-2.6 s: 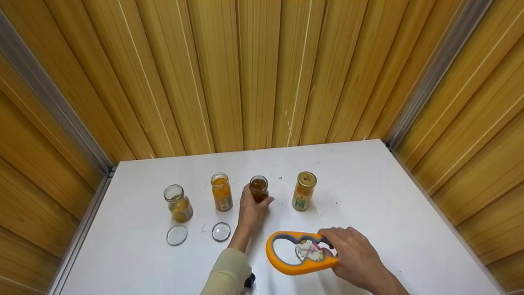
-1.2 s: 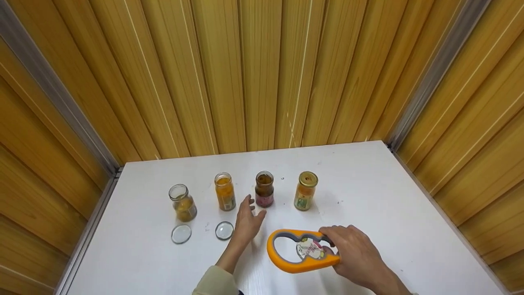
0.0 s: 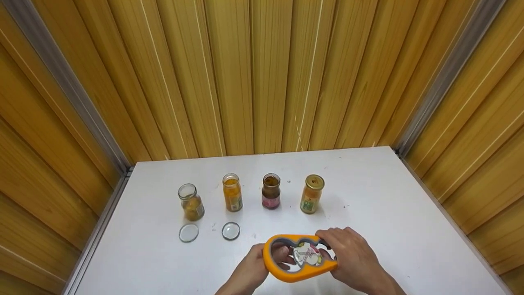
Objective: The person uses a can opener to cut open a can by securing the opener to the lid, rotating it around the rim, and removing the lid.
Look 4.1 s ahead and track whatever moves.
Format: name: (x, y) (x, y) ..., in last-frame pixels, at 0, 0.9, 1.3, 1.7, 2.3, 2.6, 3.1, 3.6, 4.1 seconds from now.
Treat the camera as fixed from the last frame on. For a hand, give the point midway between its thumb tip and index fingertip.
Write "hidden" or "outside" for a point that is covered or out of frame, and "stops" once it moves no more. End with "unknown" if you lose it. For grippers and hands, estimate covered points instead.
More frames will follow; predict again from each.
orange and grey jar opener: (304, 256) (299, 261) (296, 265) (296, 266) (295, 267) (295, 266) (297, 264) (301, 256) (307, 253)
white patterned jar lid: (307, 254) (302, 259) (299, 262) (298, 264) (297, 265) (297, 264) (296, 263) (285, 259) (270, 236)
left hand: (296, 247) (296, 254) (296, 260) (297, 264) (298, 263) (298, 262) (296, 265) (286, 268) (273, 239)
right hand: (321, 249) (316, 250) (315, 253) (314, 257) (313, 258) (312, 258) (316, 254) (321, 253) (327, 250)

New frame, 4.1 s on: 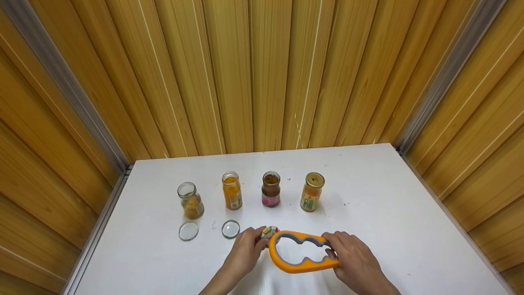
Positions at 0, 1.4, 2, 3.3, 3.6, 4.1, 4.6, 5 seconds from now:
orange and grey jar opener: (307, 252) (309, 258) (310, 260) (314, 257) (320, 254) (331, 245) (342, 238) (351, 235)
left hand: (273, 238) (268, 229) (270, 231) (272, 224) (280, 218) (295, 208) (303, 201) (309, 197)
right hand: (328, 249) (330, 256) (330, 257) (336, 256) (340, 254) (353, 246) (367, 241) (376, 240)

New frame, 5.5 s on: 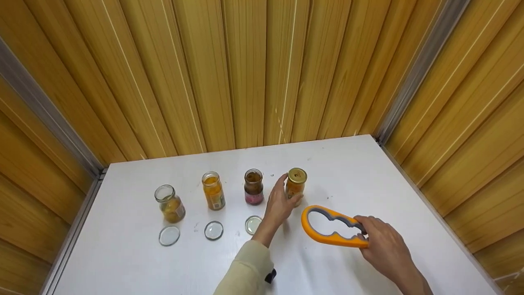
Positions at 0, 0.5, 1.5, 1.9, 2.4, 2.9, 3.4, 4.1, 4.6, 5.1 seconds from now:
orange and grey jar opener: (338, 228) (341, 227) (340, 224) (338, 222) (332, 223) (316, 230) (293, 241) (271, 258) (267, 262) (267, 265)
gold jar lid: (297, 175) (297, 176) (295, 193) (293, 205) (287, 226) (277, 246) (272, 253) (270, 259) (270, 261) (271, 263)
glass jar of yellow fruit with green label: (294, 190) (294, 191) (293, 208) (290, 221) (285, 241) (276, 260) (272, 267) (270, 273) (269, 276) (270, 277)
left hand: (298, 187) (300, 184) (299, 202) (298, 214) (292, 234) (283, 252) (279, 261) (279, 264) (277, 267) (275, 270)
right hand: (361, 231) (364, 231) (363, 230) (360, 229) (355, 229) (340, 233) (320, 238) (299, 249) (296, 251) (296, 254)

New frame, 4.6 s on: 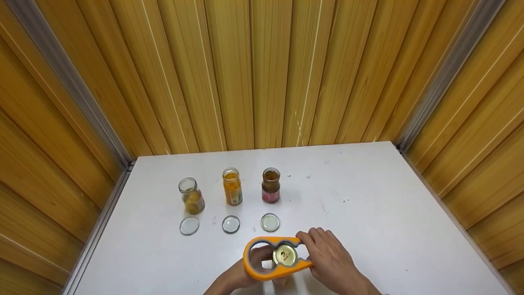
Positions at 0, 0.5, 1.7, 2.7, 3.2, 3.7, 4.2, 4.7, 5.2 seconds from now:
right hand: (310, 249) (310, 251) (313, 260) (301, 272) (304, 270) (309, 272) (309, 268) (307, 256) (303, 249)

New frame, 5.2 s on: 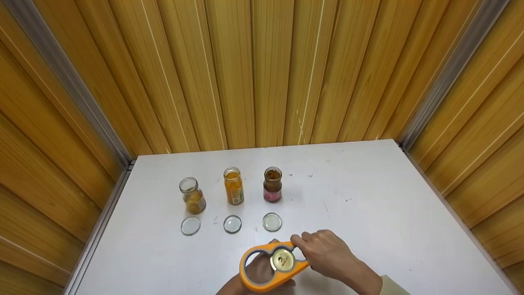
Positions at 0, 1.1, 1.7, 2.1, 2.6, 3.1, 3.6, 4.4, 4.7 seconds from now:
orange and grey jar opener: (278, 263) (280, 262) (288, 258) (306, 248) (327, 241) (344, 235) (353, 234) (358, 238) (360, 237)
gold jar lid: (282, 261) (284, 258) (292, 254) (310, 245) (331, 239) (347, 235) (357, 235) (361, 238) (364, 237)
glass jar of yellow fruit with green label: hidden (282, 269) (282, 267) (283, 267) (284, 263) (290, 254) (300, 243) (309, 213) (310, 200)
left hand: (294, 266) (284, 274) (290, 267) (296, 271) (297, 264) (303, 256) (312, 244) (319, 212) (319, 200)
right hand: (306, 250) (305, 246) (311, 245) (329, 240) (350, 237) (369, 235) (378, 235) (384, 239) (386, 240)

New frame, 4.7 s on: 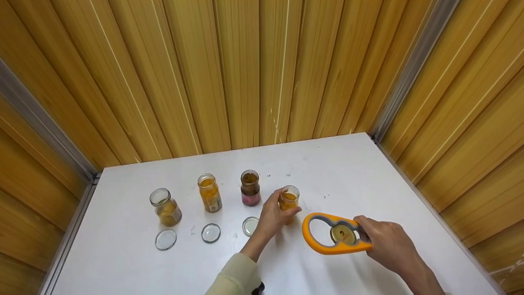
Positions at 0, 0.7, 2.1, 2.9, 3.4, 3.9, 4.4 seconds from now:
orange and grey jar opener: (339, 234) (341, 233) (338, 232) (328, 234) (319, 239) (309, 246) (302, 256)
gold jar lid: (343, 234) (345, 234) (341, 232) (331, 233) (323, 238) (314, 245) (306, 255)
glass jar of yellow fruit with green label: (288, 202) (288, 183) stops
left hand: (297, 200) (290, 186) (292, 196) (300, 218) (299, 234) (303, 244) (304, 257)
right hand: (364, 235) (365, 234) (363, 233) (353, 231) (345, 234) (334, 241) (326, 248)

